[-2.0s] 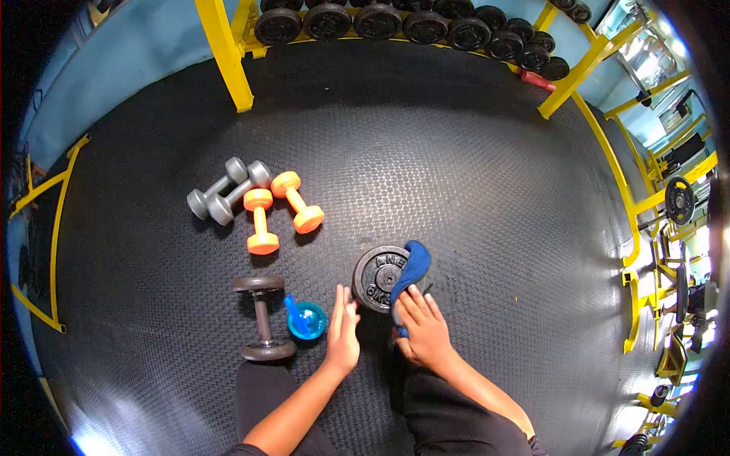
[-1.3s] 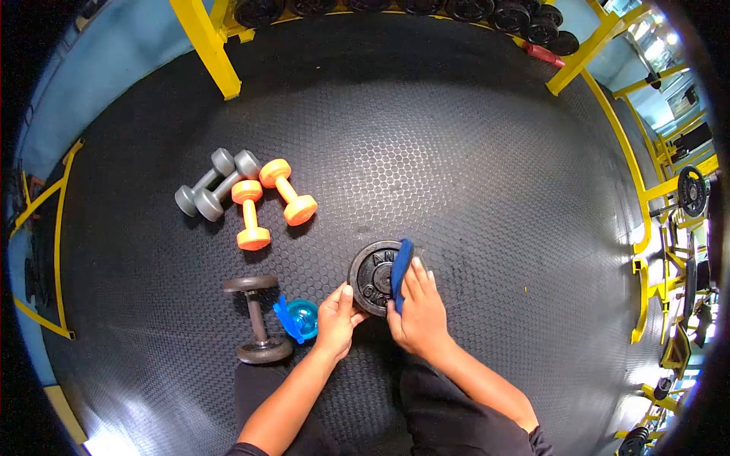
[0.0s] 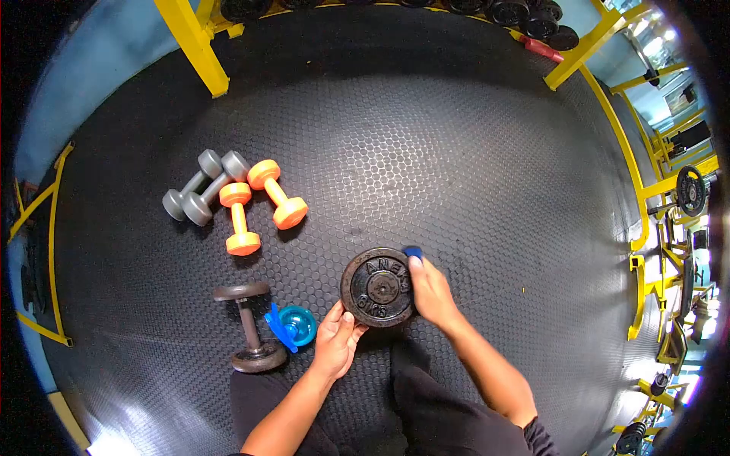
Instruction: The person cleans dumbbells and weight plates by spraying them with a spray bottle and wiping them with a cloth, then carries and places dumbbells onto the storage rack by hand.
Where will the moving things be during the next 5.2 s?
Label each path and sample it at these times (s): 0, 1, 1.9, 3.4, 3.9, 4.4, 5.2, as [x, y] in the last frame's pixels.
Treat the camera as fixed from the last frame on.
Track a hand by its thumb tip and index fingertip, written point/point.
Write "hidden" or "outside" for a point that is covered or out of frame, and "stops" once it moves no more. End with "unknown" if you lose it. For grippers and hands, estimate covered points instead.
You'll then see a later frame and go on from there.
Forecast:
blue and grey cloth: [413, 254] [400, 278] [461, 315] [489, 306] [384, 299] [400, 300] [388, 304]
black plate dumbbell: [380, 288] [384, 286] [402, 287] [393, 267] [406, 265] [400, 268] [406, 277]
left hand: [351, 312]/[357, 294] [343, 319]/[325, 304] [367, 270]/[359, 261] [334, 221]/[358, 231] [341, 249]/[375, 245] [366, 253]/[384, 261] [365, 282]/[364, 262]
right hand: [412, 262]/[407, 266] [371, 311]/[361, 281] [477, 323]/[461, 318] [460, 331]/[463, 297] [357, 240]/[361, 228] [365, 299]/[363, 278] [365, 252]/[364, 256]

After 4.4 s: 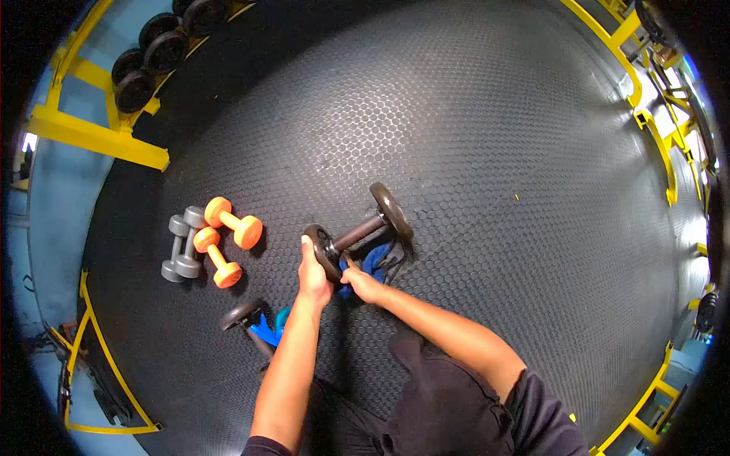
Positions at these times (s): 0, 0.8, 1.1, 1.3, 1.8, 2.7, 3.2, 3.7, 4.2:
blue and grey cloth: [374, 264] [353, 275] [361, 271] [402, 232] [387, 220] [402, 239] [382, 217] [387, 228] [402, 281]
black plate dumbbell: [358, 234] [368, 240] [360, 240] [355, 242] [354, 245] [354, 241] [348, 244] [353, 246] [360, 240]
left hand: [303, 239]/[329, 236] [314, 265]/[314, 246] [310, 253]/[311, 238] [306, 251]/[306, 235] [309, 252]/[306, 240] [312, 246]/[311, 234] [313, 251]/[314, 237] [308, 254]/[311, 239] [303, 255]/[306, 239]
right hand: [338, 278]/[335, 257] [305, 237]/[315, 240] [358, 264]/[349, 260] [392, 219]/[380, 200] [378, 229]/[374, 208] [412, 270]/[417, 264] [345, 258]/[336, 245] [377, 262]/[373, 239] [355, 232]/[356, 240]

